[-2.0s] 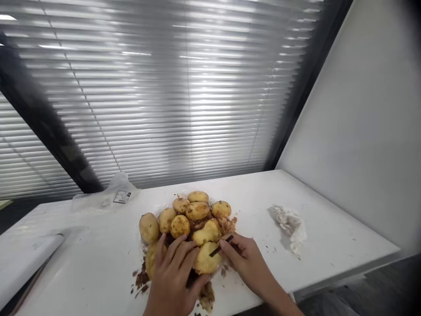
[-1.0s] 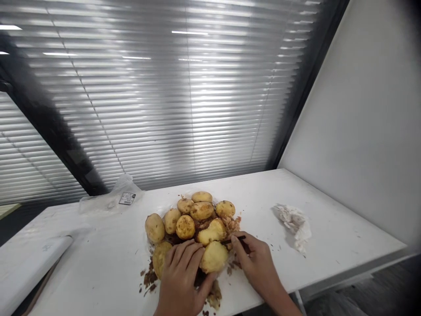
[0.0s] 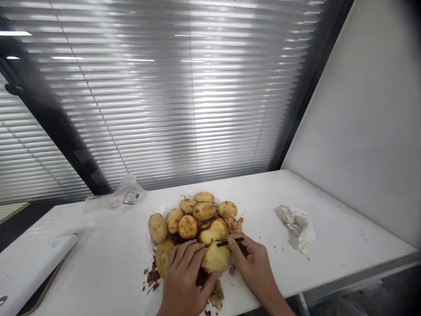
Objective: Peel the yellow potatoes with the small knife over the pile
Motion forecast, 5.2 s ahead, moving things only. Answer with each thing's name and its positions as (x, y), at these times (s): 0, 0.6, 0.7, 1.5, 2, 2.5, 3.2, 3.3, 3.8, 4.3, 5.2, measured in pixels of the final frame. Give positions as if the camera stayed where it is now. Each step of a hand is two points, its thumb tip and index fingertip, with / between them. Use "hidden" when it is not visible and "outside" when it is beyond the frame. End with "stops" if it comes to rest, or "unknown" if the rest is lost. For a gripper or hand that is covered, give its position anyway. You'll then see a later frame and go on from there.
small dark knife: (230, 242) (233, 239) (229, 247) (229, 249) (233, 251) (240, 246) (238, 254) (236, 251) (228, 242) (226, 242) (234, 240)
right hand: (229, 238)/(225, 245) (230, 237)/(226, 245) (230, 239)/(226, 248) (229, 241)/(226, 251) (234, 244)/(232, 256) (237, 243)/(236, 256) (236, 242)/(237, 258) (235, 243)/(236, 257) (231, 236)/(229, 245) (226, 231)/(225, 244) (232, 233)/(231, 246)

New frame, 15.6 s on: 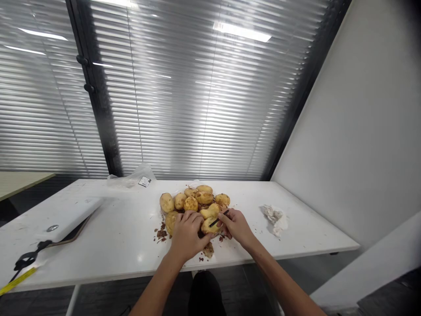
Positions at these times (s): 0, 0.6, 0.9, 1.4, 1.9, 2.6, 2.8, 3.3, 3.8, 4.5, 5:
small dark knife: (219, 219) (221, 216) (223, 215) (226, 215) (225, 214) (226, 213) (223, 217) (222, 217) (226, 213) (220, 215) (225, 215)

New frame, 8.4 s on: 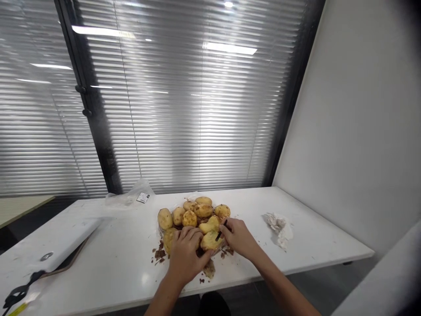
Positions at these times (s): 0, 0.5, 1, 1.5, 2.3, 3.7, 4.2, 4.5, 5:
small dark knife: (222, 230) (220, 228) (221, 228) (222, 228) (220, 230) (224, 226) (223, 232) (225, 228) (226, 222)

